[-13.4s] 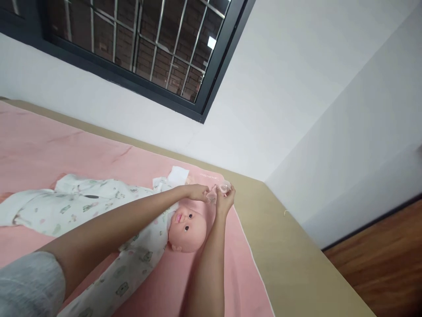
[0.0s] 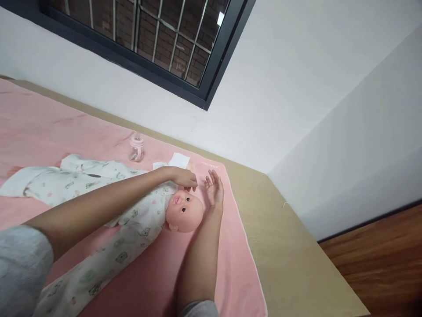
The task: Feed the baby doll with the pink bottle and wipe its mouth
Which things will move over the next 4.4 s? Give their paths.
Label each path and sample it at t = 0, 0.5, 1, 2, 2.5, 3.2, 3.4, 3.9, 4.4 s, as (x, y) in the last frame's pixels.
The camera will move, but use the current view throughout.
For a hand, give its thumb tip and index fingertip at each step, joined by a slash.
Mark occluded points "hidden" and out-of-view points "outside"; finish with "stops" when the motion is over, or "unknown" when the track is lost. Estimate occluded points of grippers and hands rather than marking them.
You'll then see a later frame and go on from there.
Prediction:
white tissue: (179, 161) (179, 161) (181, 159) (166, 168) (168, 173) (164, 173) (161, 161) (164, 202) (166, 197)
left hand: (195, 187)/(193, 193) (164, 174)/(170, 176) (151, 166)/(164, 161) (173, 166)/(170, 167) (168, 173)/(173, 165) (174, 172)/(177, 171) (170, 155)/(164, 158) (169, 198)/(160, 195) (167, 193)/(161, 194)
right hand: (218, 176)/(213, 171) (192, 163)/(190, 158) (190, 156)/(187, 153) (171, 177)/(182, 151) (184, 166)/(186, 168) (170, 164)/(176, 153) (174, 164)/(179, 154) (199, 163)/(198, 161) (201, 170)/(199, 168)

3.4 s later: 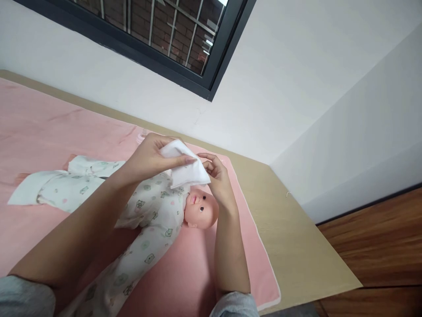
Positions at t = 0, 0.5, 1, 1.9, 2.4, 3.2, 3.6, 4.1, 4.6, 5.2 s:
white tissue: (186, 166) (182, 203) (183, 197) (190, 189) (189, 201) (189, 195) (186, 195) (185, 197) (186, 193) (188, 190)
left hand: (195, 159)/(187, 161) (187, 198)/(178, 197) (184, 193)/(178, 195) (181, 184)/(186, 194) (177, 196)/(182, 205) (180, 191)/(181, 197) (174, 192)/(178, 197) (172, 193)/(176, 198) (175, 189)/(177, 191) (177, 185)/(180, 192)
right hand: (196, 167)/(197, 155) (215, 161)/(213, 159) (213, 167)/(211, 165) (202, 178)/(202, 176) stops

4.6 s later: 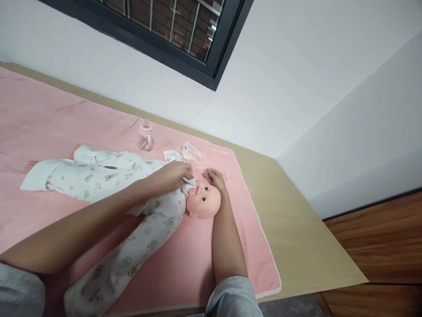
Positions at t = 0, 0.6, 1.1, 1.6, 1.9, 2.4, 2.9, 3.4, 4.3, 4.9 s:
white tissue: (188, 184) (190, 181) (189, 193) (191, 187) (185, 171) (185, 161) (185, 164) (197, 150) stops
left hand: (177, 179)/(178, 182) (179, 175)/(182, 182) (176, 185)/(185, 194) (183, 181)/(184, 188) (187, 166)/(181, 172) (185, 164)/(189, 168) (173, 162)/(188, 164) (155, 137)/(162, 130) (136, 127)/(143, 123) (137, 132)/(143, 127)
right hand: (207, 170)/(207, 169) (207, 170)/(208, 169) (207, 170)/(207, 169) (207, 170)/(207, 169) (209, 168)/(209, 167) (199, 156)/(190, 147) (186, 167)/(192, 164) (201, 141)/(205, 135) (202, 150)/(200, 147) (204, 157)/(202, 156)

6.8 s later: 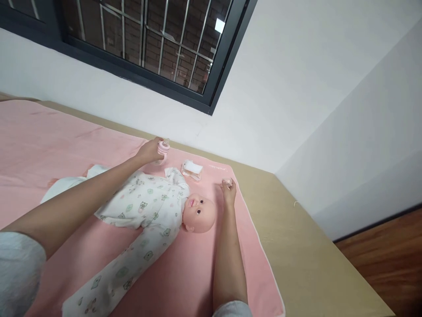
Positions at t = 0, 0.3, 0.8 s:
pink baby bottle: (162, 152) (184, 160) (199, 168)
clear bottle cap: (228, 183) (223, 165) (211, 163)
left hand: (162, 156)/(164, 140) (183, 166)/(188, 146) (200, 175)/(204, 152)
right hand: (224, 179)/(230, 177) (224, 164)/(229, 158) (193, 168)/(217, 154)

